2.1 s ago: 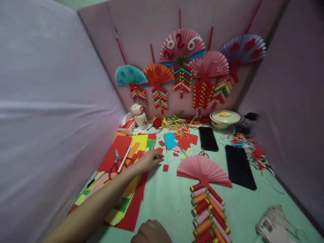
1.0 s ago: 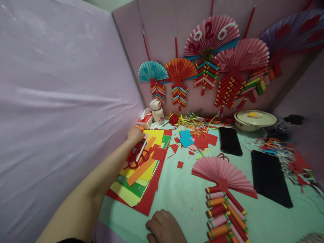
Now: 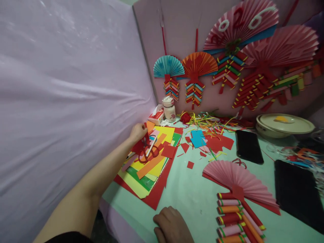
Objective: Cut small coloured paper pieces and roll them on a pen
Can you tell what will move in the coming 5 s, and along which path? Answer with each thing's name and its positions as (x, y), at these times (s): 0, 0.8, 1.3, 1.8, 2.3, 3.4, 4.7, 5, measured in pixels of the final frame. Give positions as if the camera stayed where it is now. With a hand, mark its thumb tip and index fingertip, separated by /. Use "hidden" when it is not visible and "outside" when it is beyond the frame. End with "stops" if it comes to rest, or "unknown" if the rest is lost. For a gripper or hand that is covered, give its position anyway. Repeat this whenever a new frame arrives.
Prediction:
blue paper strip: hidden (154, 140) (154, 140) (154, 141) (152, 137) (179, 174) (176, 185) hidden
red paper sheet: (141, 143) (146, 134) (150, 133) (148, 132) (140, 144) (144, 142) stops
left hand: (146, 129)/(146, 130) (153, 144)/(157, 145) (153, 143)/(154, 143) (156, 142)/(156, 138) (152, 133)/(151, 132) (180, 178)/(176, 171) (183, 189)/(183, 193) unknown
right hand: (159, 229)/(155, 226) (161, 228)/(155, 226) (161, 227)/(155, 226) (160, 227)/(155, 226) (160, 227)/(155, 224) (184, 208)/(182, 201) (169, 195)/(173, 190) (136, 157)/(138, 158)

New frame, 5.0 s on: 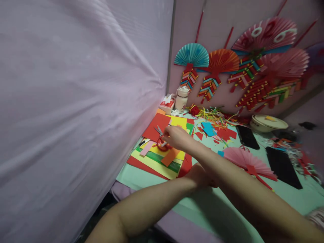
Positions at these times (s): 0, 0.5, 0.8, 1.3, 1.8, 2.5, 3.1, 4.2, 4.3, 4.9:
red-handled scissors: (161, 140) (164, 130) (165, 124) (229, 148) (235, 175) (225, 178) (223, 182) stops
blue paper strip: hidden hidden hidden (213, 156) (209, 142) (214, 143) (221, 153) (222, 159) stops

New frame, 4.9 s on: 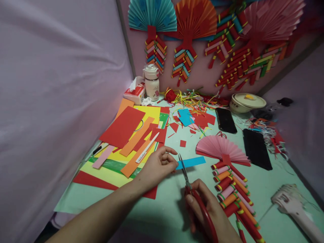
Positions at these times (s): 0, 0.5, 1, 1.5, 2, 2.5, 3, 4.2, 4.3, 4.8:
red-handled scissors: (191, 192) (193, 192) (201, 187) (200, 187) (207, 186) (212, 177) (220, 174) (209, 176) stops
blue paper strip: (190, 163) (177, 162) (177, 163) (180, 159) (183, 165) (196, 173) (202, 175) (199, 177) stops
left hand: (179, 164)/(176, 156) (178, 161)/(175, 155) (177, 160)/(175, 161) (177, 169)/(180, 173) (179, 172)/(182, 175) (189, 184)/(190, 183) (193, 175)/(190, 174) (195, 177)/(188, 174) (195, 178)/(189, 172) (194, 179)/(189, 177)
right hand: (185, 192)/(189, 199) (187, 190)/(190, 196) (196, 188)/(196, 192) (195, 189)/(195, 191) (198, 186)/(202, 183) (202, 178)/(209, 170) (206, 174)/(212, 169) (196, 175)/(203, 170) (197, 175)/(204, 170) (195, 178)/(204, 171)

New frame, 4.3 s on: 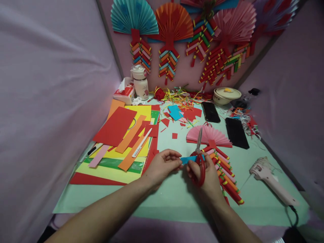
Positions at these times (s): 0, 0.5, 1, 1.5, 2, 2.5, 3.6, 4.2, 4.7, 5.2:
red-handled scissors: (198, 158) (197, 159) (196, 159) (199, 159) (198, 158) (197, 158) (199, 159) (199, 158) (198, 159) (188, 170)
blue paper strip: (190, 160) (190, 161) (190, 161) (192, 161) (191, 160) (191, 159) (190, 160) (190, 161) (192, 160) (170, 135)
left hand: (185, 161)/(181, 157) (185, 161)/(181, 162) (187, 161)/(180, 162) (186, 159)/(182, 161) (187, 163)/(182, 163) (186, 161)/(181, 162) (189, 163)/(185, 164) (189, 163)/(185, 164) (189, 162)/(184, 165) (167, 140)/(164, 142)
right hand: (187, 158)/(194, 154) (186, 161)/(194, 155) (185, 161)/(194, 154) (188, 160)/(193, 157) (187, 160)/(193, 156) (186, 159)/(193, 157) (188, 161)/(193, 165) (188, 160)/(192, 161) (186, 161)/(192, 156) (181, 172)/(185, 170)

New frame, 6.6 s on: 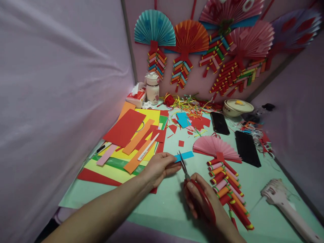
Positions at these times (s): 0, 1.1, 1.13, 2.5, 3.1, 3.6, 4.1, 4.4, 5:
red-handled scissors: (191, 184) (190, 185) (190, 185) (190, 163) (198, 164) (199, 164) (199, 167) stops
blue paper strip: (184, 156) (185, 158) (185, 158) (179, 154) (188, 166) (190, 166) (190, 161) (192, 163) (192, 166)
left hand: (177, 158)/(174, 160) (180, 158)/(174, 161) (180, 158)/(174, 161) (179, 155)/(177, 157) (185, 166)/(185, 167) (188, 169)/(187, 170) (186, 164)/(184, 165) (188, 166)/(185, 168) (187, 168)/(186, 164)
right hand: (186, 181)/(190, 190) (184, 181)/(188, 189) (184, 181)/(188, 189) (189, 173)/(193, 165) (191, 165)/(201, 160) (190, 166)/(201, 161) (189, 168)/(199, 163) stops

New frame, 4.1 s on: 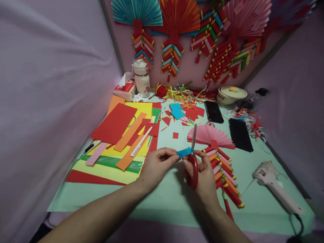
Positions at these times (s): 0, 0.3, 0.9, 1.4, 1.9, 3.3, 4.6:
red-handled scissors: (193, 158) (194, 157) (196, 158) (183, 158) (185, 157) (203, 156) (189, 160)
blue paper strip: (184, 153) (185, 155) (186, 158) (178, 161) (177, 162) (177, 159) (180, 160)
left hand: (180, 157)/(177, 158) (182, 159)/(179, 160) (181, 161)/(180, 156) (171, 163)/(176, 164) (170, 164)/(174, 165) (173, 160)/(175, 162) (179, 168)/(179, 158)
right hand: (182, 160)/(193, 154) (184, 158)/(195, 154) (184, 160)/(195, 155) (182, 165)/(189, 157) (182, 164)/(189, 156) (193, 160)/(207, 157) (181, 165)/(194, 158)

